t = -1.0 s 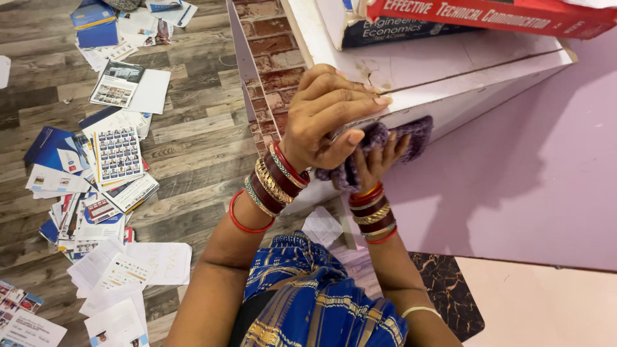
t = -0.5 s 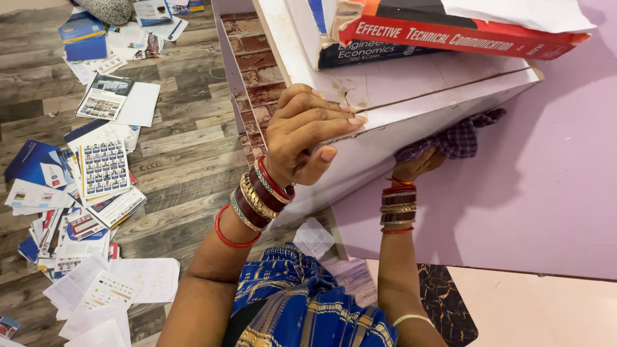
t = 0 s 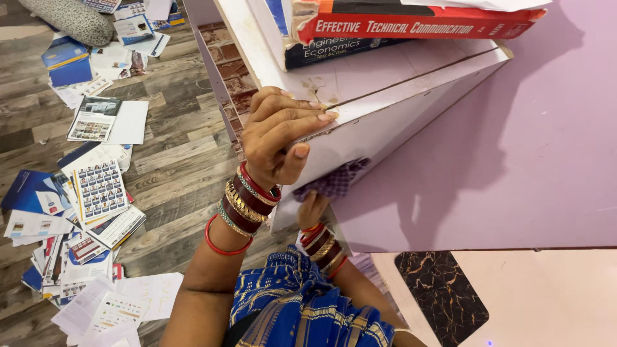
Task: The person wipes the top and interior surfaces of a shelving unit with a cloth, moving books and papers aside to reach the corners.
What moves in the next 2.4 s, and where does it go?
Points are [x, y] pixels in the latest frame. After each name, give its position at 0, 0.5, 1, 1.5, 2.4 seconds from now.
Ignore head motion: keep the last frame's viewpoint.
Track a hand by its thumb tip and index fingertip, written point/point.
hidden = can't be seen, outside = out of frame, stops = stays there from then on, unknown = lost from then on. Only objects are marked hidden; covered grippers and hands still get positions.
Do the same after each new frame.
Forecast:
purple checked cloth: [334, 181] [382, 140] [442, 107] [316, 182] [318, 170]
left hand: [307, 143]/[325, 122] [309, 154]/[327, 126] [295, 168]/[327, 122] [290, 186]/[316, 125] [274, 252]/[264, 239]
right hand: [310, 192]/[325, 180] [355, 160]/[370, 128] [410, 125]/[430, 108] [290, 194]/[290, 178] [319, 151]/[311, 146]

